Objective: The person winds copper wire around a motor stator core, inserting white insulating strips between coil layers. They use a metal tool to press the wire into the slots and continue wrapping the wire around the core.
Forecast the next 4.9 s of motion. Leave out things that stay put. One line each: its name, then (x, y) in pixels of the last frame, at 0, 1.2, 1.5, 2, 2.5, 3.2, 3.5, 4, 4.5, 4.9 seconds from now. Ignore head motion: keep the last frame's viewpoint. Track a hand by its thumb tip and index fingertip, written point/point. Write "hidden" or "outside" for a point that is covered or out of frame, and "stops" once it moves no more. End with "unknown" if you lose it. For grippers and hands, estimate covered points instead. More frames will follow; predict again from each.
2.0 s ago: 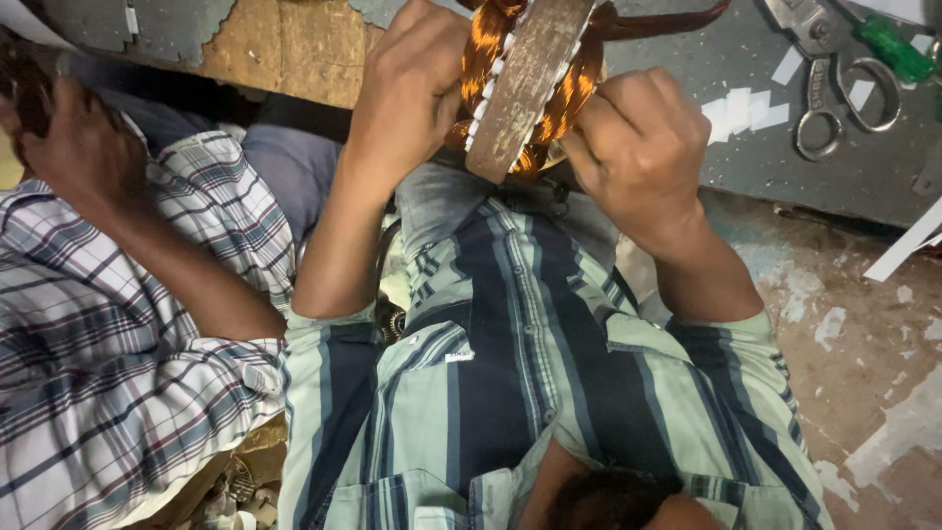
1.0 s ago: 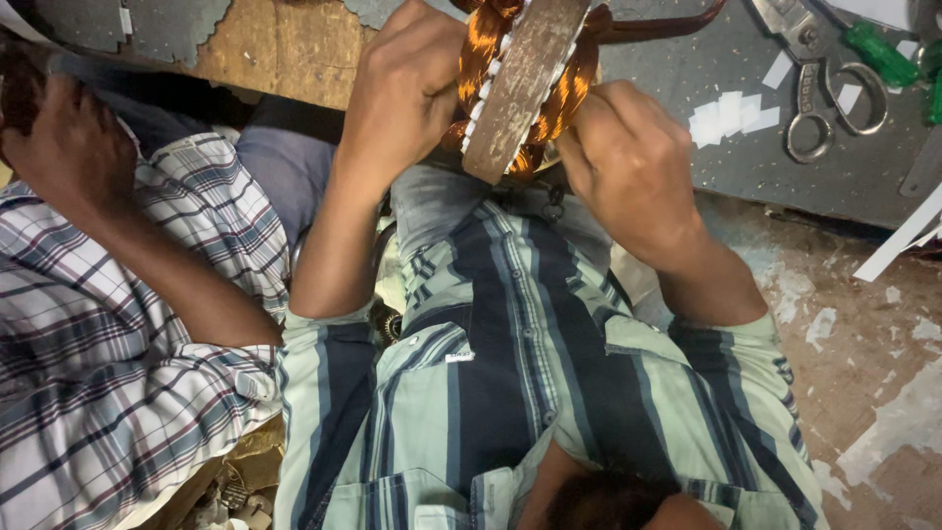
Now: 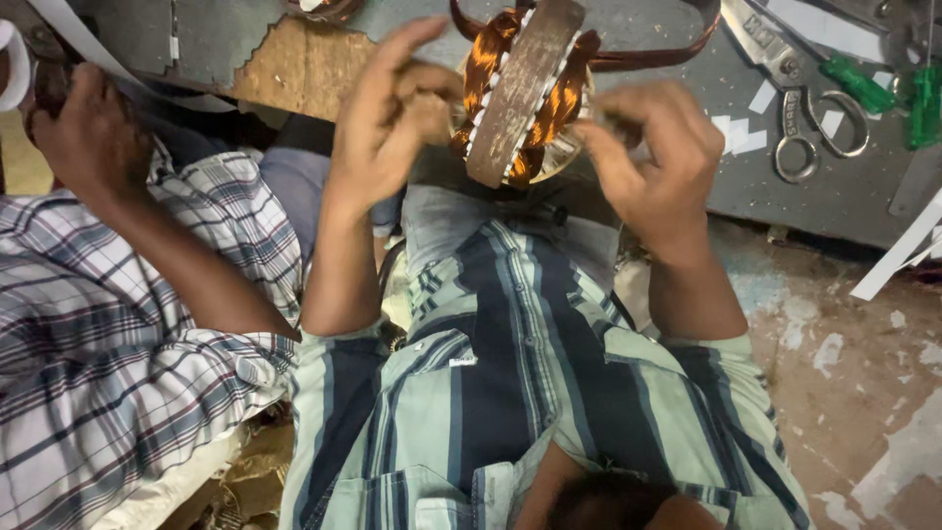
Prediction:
stator core with copper windings: (524, 91) (539, 79) (530, 84) (524, 88) (530, 90) (518, 96) stops
small white insulating strip: hidden hidden hidden hidden hidden hidden hidden hidden (679, 139) (608, 209)
left hand: (455, 139)/(437, 42) (512, 79)/(502, 65) (501, 92)/(500, 76) (478, 85)/(488, 63) (486, 82)/(487, 67) (508, 73)/(504, 43) (476, 80)/(482, 40) (554, 295)/(559, 261) (606, 276)/(616, 259) (592, 233)/(612, 209)
right hand: (570, 127)/(587, 98) (597, 97)/(597, 71) (580, 104)/(589, 82) (573, 91)/(587, 79) (582, 86)/(597, 72) (572, 87)/(608, 38) (575, 93)/(620, 29) (684, 207)/(738, 167) (640, 203)/(696, 137) (612, 225)/(616, 212)

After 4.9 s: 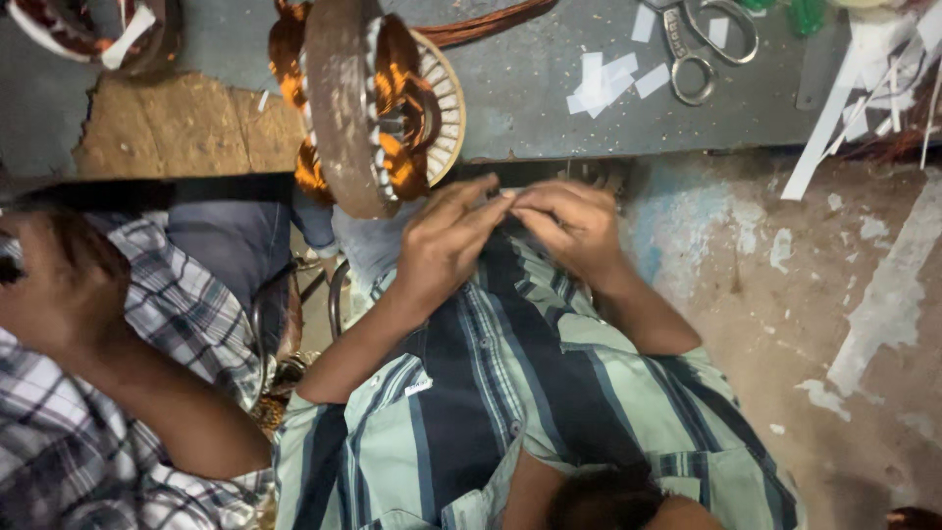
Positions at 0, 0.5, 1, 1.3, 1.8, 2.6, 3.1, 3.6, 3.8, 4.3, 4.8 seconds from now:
stator core with copper windings: (350, 106) (350, 106) (350, 106) (359, 94) (365, 95) (357, 88) (362, 86) (390, 101) (392, 88) (383, 79) (362, 87)
small white insulating strip: (509, 194) (491, 211) (408, 66) hidden hidden hidden hidden hidden hidden hidden hidden
green-handled screwdriver: outside outside outside outside outside outside outside outside outside (613, 50) (475, 129)
left hand: (498, 225)/(508, 198) (478, 225)/(473, 204) (261, 119)/(239, 91) (327, 75)/(312, 56) (338, 86)/(313, 70) (297, 109)/(298, 93) (297, 121)/(292, 112) (305, 32)/outside (349, 115)/(307, 14) (388, 184)/(372, 86) (384, 218)/(346, 139)
right hand: (522, 206)/(521, 192) (501, 215)/(511, 199) (446, 79)/(449, 66) (435, 72)/(429, 62) (434, 81)/(429, 69) (440, 85)/(426, 68) (446, 127)/(455, 99) (439, 106)/(462, 56) (545, 56)/(560, 20) outside (507, 154)/(457, 125)

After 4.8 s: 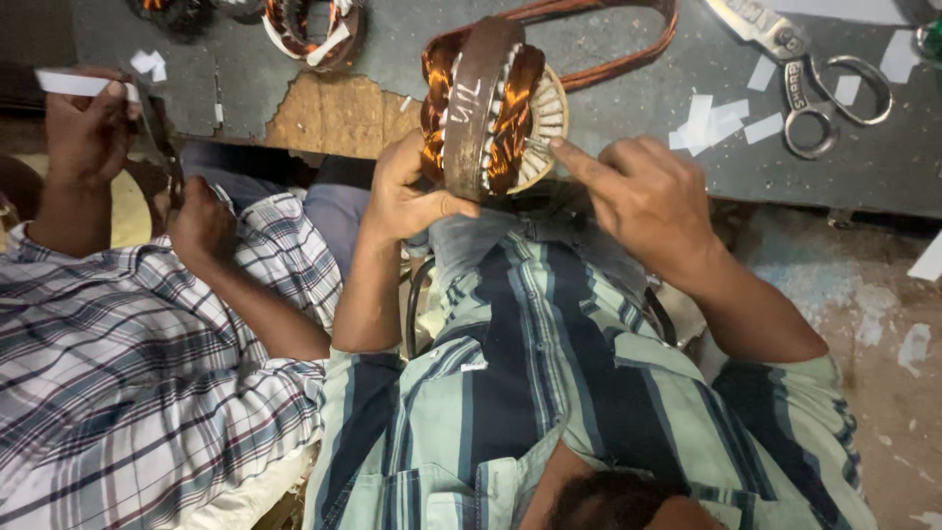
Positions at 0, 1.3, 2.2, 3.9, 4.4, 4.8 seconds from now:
stator core with copper windings: (480, 109) (506, 120) (498, 125) (530, 77) stops
green-handled screwdriver: (567, 147) (571, 166) (589, 127) (896, 12) stops
left hand: (475, 218)/(459, 149) (510, 208)/(485, 145) (508, 214)/(493, 121) outside (371, 51)/(388, 33) (405, 17)/outside
right hand: (593, 177)/(552, 144) (605, 210)/(570, 165) (607, 148)/(567, 110) outside unknown

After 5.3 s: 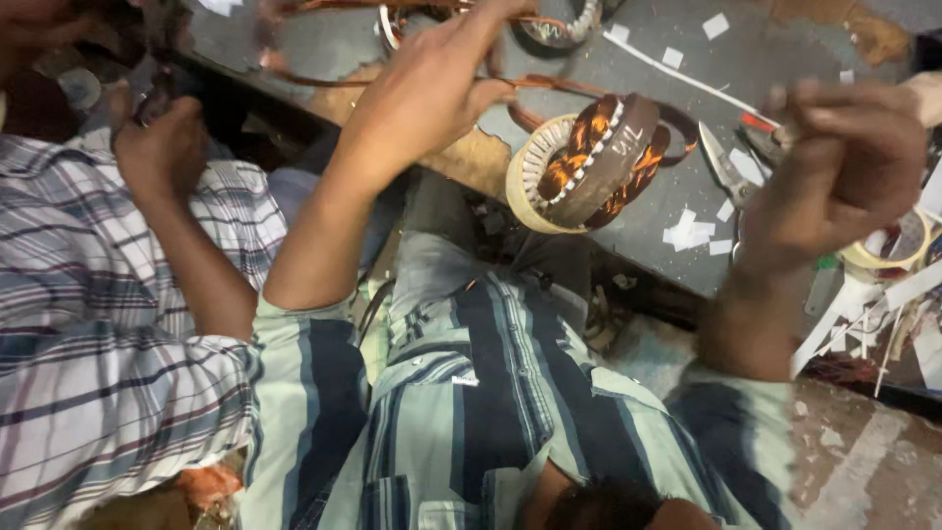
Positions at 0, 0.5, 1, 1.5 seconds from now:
stator core with copper windings: (606, 160) (565, 151) (524, 160) (516, 161)
loose copper wire coil: (368, 44) (456, 69) (623, 211) (616, 205)
left hand: (507, 102)/(531, 20) (495, 160)/(541, 83) (465, 179)/(497, 165) (484, 191)/(495, 168)
right hand: (781, 122)/(778, 118) (591, 194)/(604, 180) (662, 275)/(684, 249) (569, 217)/(575, 207)

